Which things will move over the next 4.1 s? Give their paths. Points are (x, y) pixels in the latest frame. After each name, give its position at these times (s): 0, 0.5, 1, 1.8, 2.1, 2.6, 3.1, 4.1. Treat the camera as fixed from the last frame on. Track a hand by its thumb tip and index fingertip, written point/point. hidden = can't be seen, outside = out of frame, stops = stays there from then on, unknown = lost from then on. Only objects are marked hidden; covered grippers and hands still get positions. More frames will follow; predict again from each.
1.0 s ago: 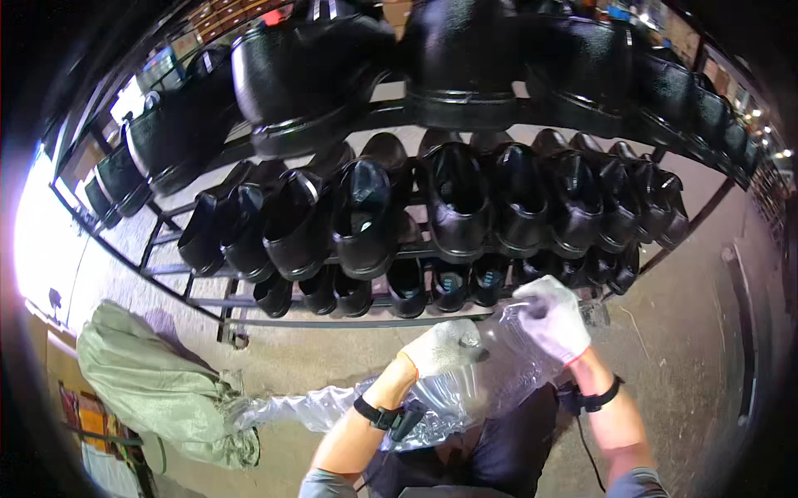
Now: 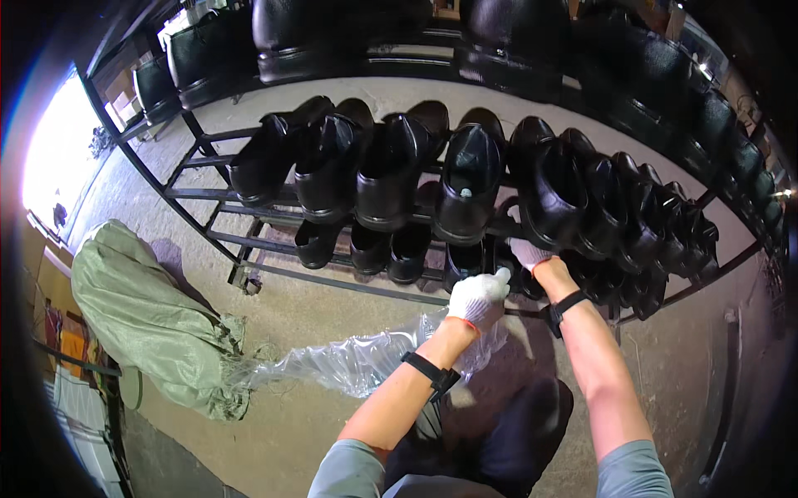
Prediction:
bunch of clear plastic bags: (374, 359) (350, 383) (329, 351) (342, 346) (330, 368) (304, 342) (291, 344) (283, 334)
clear plastic bag: hidden (486, 342) (444, 253) hidden hidden hidden hidden hidden
clear plastic bag: hidden hidden hidden hidden (464, 339) (415, 230) hidden hidden
left hand: (505, 288)/(500, 282) (464, 343)/(463, 328) (440, 291)/(435, 275) (461, 297)/(441, 259) (425, 327)/(413, 320) (409, 275)/(406, 264) (390, 280)/(388, 268) (372, 263)/(371, 257)
right hand: (501, 237)/(510, 225) (505, 319)/(501, 293) (461, 254)/(468, 254) (462, 303)/(451, 274) (485, 319)/(467, 307) (413, 223)/(417, 222) (411, 243)/(421, 223) (379, 209)/(387, 192)

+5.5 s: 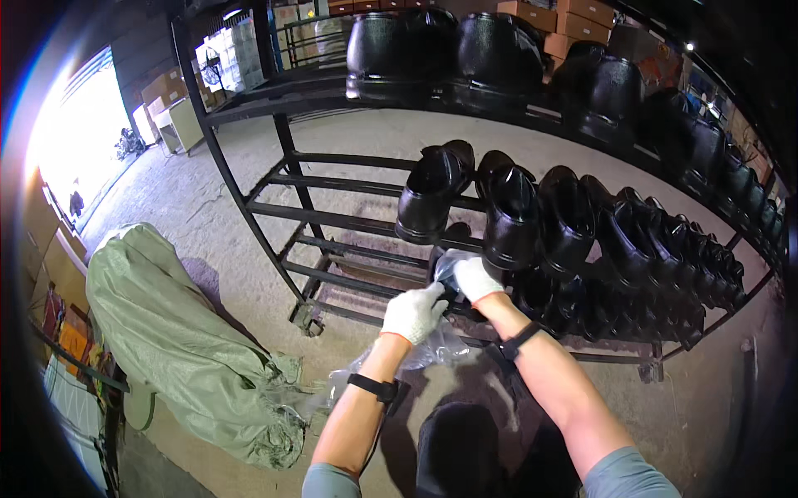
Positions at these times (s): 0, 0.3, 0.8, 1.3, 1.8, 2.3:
bunch of clear plastic bags: (418, 356) (419, 362) (406, 364) (233, 420) (108, 434) hidden
left hand: (445, 304)/(438, 293) (438, 309)/(433, 301) (408, 318)/(392, 293) (240, 445)/(237, 415) unknown
right hand: (459, 275)/(458, 270) (436, 278)/(441, 260) (467, 325)/(460, 301) (632, 396)/(601, 348) (323, 44)/(298, 74) (393, 104)/(373, 95)

